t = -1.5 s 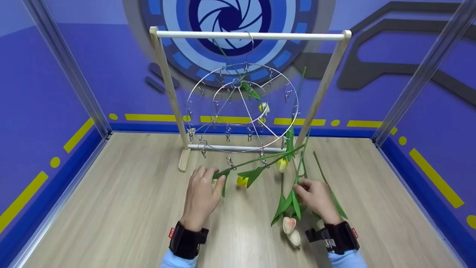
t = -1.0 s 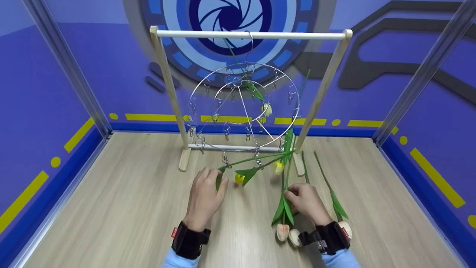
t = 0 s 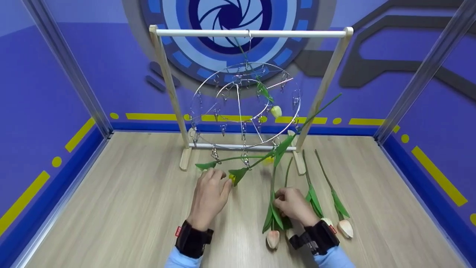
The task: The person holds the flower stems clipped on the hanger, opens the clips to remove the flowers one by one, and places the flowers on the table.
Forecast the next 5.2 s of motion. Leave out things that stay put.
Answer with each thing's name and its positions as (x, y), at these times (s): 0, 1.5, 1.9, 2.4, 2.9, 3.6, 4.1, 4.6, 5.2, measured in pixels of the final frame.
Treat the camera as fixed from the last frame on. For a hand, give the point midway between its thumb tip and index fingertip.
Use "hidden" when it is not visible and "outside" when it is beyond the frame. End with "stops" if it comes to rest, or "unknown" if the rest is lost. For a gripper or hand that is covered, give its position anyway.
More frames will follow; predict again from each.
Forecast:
pink tulip: (272, 199) (262, 199) stops
pale yellow tulip: (292, 137) (292, 137) (292, 137) (292, 137) (292, 137) (292, 137) (292, 137) (266, 159) (264, 158)
left hand: (232, 181) (231, 181) (231, 180) (232, 181) (235, 181) (251, 174) (255, 159) (258, 147) (258, 148)
right hand: (276, 202) (266, 203) (270, 203) (276, 201) (283, 189) (275, 172) (267, 167) (258, 166) (251, 164)

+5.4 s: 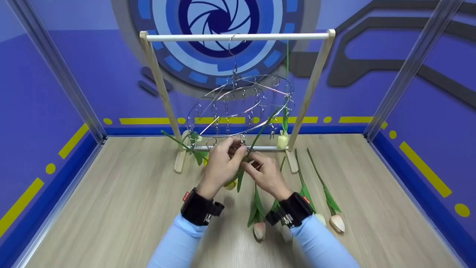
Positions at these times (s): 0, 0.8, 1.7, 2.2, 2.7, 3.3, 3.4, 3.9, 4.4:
pale yellow tulip: (248, 154) (248, 158) (252, 158) (252, 158) (253, 158) (254, 159) (254, 159) (256, 160) (258, 162)
right hand: (244, 163) (251, 167) (253, 167) (254, 168) stops

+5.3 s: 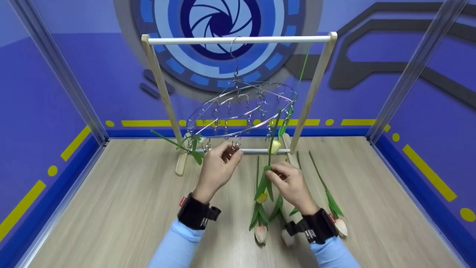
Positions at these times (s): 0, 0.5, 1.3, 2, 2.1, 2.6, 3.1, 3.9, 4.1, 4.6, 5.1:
pale yellow tulip: (269, 166) (276, 165) (285, 168) (283, 169) (282, 170) (272, 174) (261, 180) (254, 179) (251, 178) (244, 182) (240, 191)
left hand: (244, 155) (242, 157) (223, 166) (207, 176) (207, 175) (208, 177) (209, 177) (211, 178) stops
right hand: (269, 174) (277, 174) (284, 176) (283, 178) (282, 179) (271, 183) (261, 190) (254, 190) (252, 188) (246, 190) (243, 196)

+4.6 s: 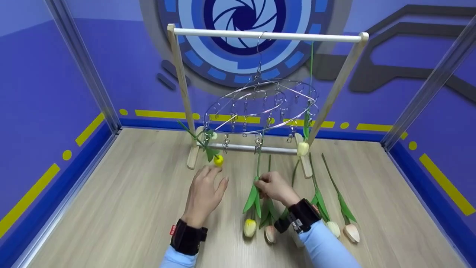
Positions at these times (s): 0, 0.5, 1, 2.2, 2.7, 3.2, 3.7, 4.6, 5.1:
pale yellow tulip: (257, 180) (252, 189) (251, 193) (250, 196) (251, 197) (259, 202) stops
bright yellow tulip: (205, 147) (205, 147) (205, 147) (205, 147) (205, 147) (205, 147) (205, 147) (205, 147) (213, 152)
left hand: (228, 176) (228, 176) (229, 177) (229, 178) (228, 178) (225, 174) (214, 168) (212, 151) (214, 153)
right hand: (259, 188) (255, 194) (253, 198) (253, 200) (256, 199) (260, 205) (269, 200) (264, 180) (263, 175)

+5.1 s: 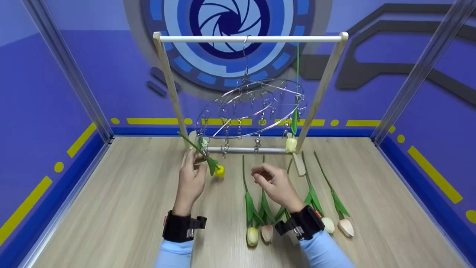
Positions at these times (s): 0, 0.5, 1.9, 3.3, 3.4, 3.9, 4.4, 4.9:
bright yellow tulip: (205, 156) (217, 162) (247, 169) (247, 174) stops
left hand: (207, 156) (216, 158) (242, 163) stops
right hand: (256, 176) (250, 177) (252, 175) (247, 183) (247, 183) (251, 183) stops

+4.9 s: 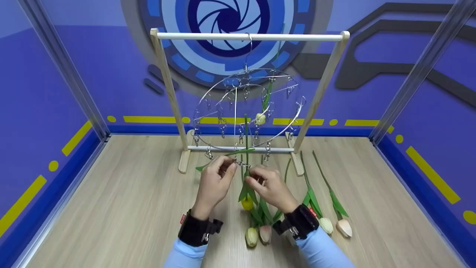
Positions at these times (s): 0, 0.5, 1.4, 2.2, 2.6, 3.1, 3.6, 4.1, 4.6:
bright yellow tulip: (247, 174) (247, 174) (247, 175) (252, 173) (259, 170) (270, 169) (278, 164) (281, 163) (277, 168)
left hand: (239, 166) (240, 167) (239, 167) (237, 166) (237, 165) (235, 161) (237, 167) (226, 171) (212, 179)
right hand: (250, 181) (249, 181) (250, 181) (254, 178) (262, 176) (272, 176) (279, 171) (281, 169) (278, 173)

